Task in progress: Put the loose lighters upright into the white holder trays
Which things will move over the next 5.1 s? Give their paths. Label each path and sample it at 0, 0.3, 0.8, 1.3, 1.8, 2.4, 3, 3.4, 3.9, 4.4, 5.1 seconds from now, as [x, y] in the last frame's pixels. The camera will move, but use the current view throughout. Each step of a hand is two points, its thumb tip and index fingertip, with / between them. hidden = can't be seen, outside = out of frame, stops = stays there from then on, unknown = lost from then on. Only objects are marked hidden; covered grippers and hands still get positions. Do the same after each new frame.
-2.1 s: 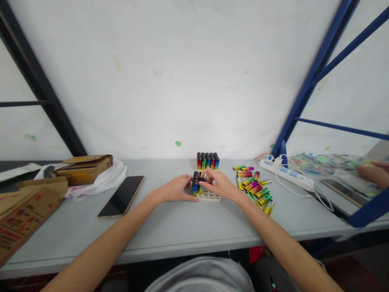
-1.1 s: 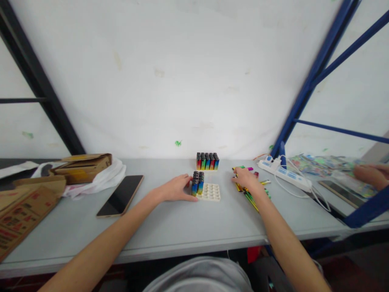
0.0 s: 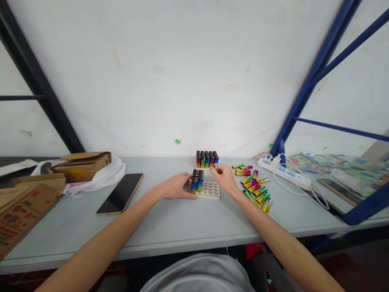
silver and yellow lighter: [215, 169] [215, 170] [214, 167] [203, 186] stops
green and yellow lighter: [238, 166] [238, 166] [238, 166] [238, 166] [238, 166] [238, 166] [233, 169] [228, 176] [218, 164] [218, 169] [217, 170]
right hand: [211, 167]/[219, 175] [209, 169]/[216, 176] [209, 166]/[213, 172] [201, 181]/[202, 181] [199, 185]/[201, 182] [210, 168]/[209, 169] [227, 171]/[231, 170] [228, 178]/[226, 169] [215, 167]/[215, 162] [210, 167]/[219, 175] [211, 170]/[217, 176]

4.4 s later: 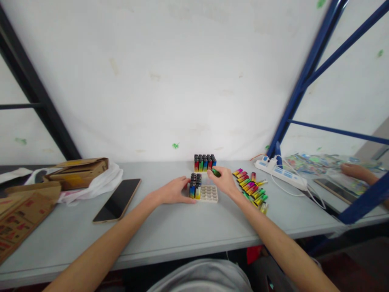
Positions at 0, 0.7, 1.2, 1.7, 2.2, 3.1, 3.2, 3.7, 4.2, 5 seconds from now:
green and yellow lighter: [216, 172] [215, 173] [209, 174] [204, 180] stops
magenta and yellow lighter: [238, 172] [238, 172] [238, 172] [238, 172] [228, 172] [218, 172] [216, 169] [215, 168] [218, 172] [215, 171]
right hand: [208, 171]/[217, 179] [209, 174]/[215, 179] [202, 175]/[205, 179] [203, 183]/[205, 184] [220, 168]/[221, 170] [216, 175]/[213, 171] [213, 170]/[211, 168] [211, 165]/[207, 166] [209, 169]/[218, 177] [207, 169]/[213, 177]

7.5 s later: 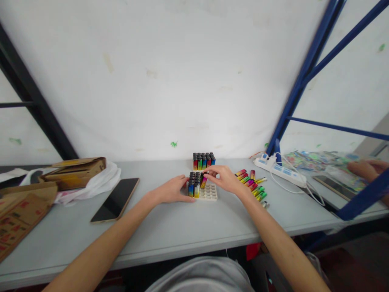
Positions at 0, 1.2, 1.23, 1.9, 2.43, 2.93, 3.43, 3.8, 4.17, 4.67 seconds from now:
red and yellow lighter: [241, 173] [228, 172] [227, 172] [217, 168] [218, 168] [217, 170] [212, 170] [209, 178] [203, 186] [203, 187]
right hand: [204, 176]/[202, 175] [228, 175]/[225, 172] [226, 175]/[222, 173] [214, 166]/[212, 165] [215, 159]/[219, 173] [214, 163]/[217, 174] [212, 160]/[207, 172] [204, 170]/[205, 173] [203, 178]/[203, 178] [202, 183]/[204, 180]

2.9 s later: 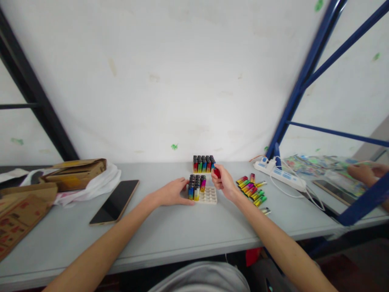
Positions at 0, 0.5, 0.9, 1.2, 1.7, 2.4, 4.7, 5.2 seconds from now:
red and yellow lighter: [217, 173] [213, 173] [210, 181] [203, 188] [203, 190] [203, 188] stops
red and yellow lighter: [241, 180] [241, 180] [241, 180] [241, 180] [241, 180] [241, 180] [220, 167] [213, 173]
right hand: [214, 165]/[217, 177] [212, 162]/[207, 175] [205, 173]/[205, 176] [203, 181]/[203, 181] [203, 186]/[204, 183] [204, 183]/[205, 182] [217, 172]/[216, 169] [204, 171]/[212, 181]

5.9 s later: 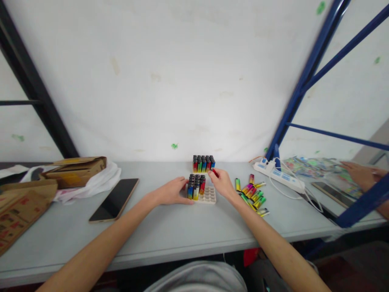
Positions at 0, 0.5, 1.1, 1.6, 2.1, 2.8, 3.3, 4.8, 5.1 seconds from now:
red and yellow lighter: [215, 173] [209, 183] [204, 189] stops
red and yellow lighter: [251, 178] [251, 178] [251, 178] [251, 178] [251, 178] [251, 178] [252, 178] [212, 173] [214, 171]
right hand: [208, 171]/[212, 180] [204, 180]/[207, 184] [203, 188]/[203, 182] [204, 188]/[204, 182] [202, 187]/[203, 183] [202, 190]/[201, 183] [247, 167]/[248, 168] [203, 170]/[209, 180] [206, 169]/[210, 178]

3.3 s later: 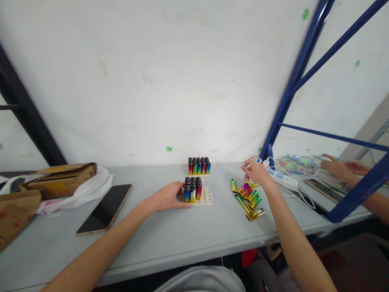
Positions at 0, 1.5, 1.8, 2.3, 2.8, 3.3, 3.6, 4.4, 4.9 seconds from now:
red and yellow lighter: [247, 178] [207, 175] [209, 173] [202, 187] [197, 191] [197, 191] [195, 195] stops
green and yellow lighter: [233, 185] [233, 185] [233, 185] [233, 185] [233, 185] [233, 185] [233, 185] [213, 166] [213, 172]
right hand: [242, 167]/[243, 168] [198, 173]/[205, 182] [201, 171]/[206, 180] [198, 179]/[205, 185] [196, 194]/[200, 189] [194, 193]/[204, 195] [226, 173]/[230, 173] [207, 164]/[210, 172] [207, 169]/[211, 179]

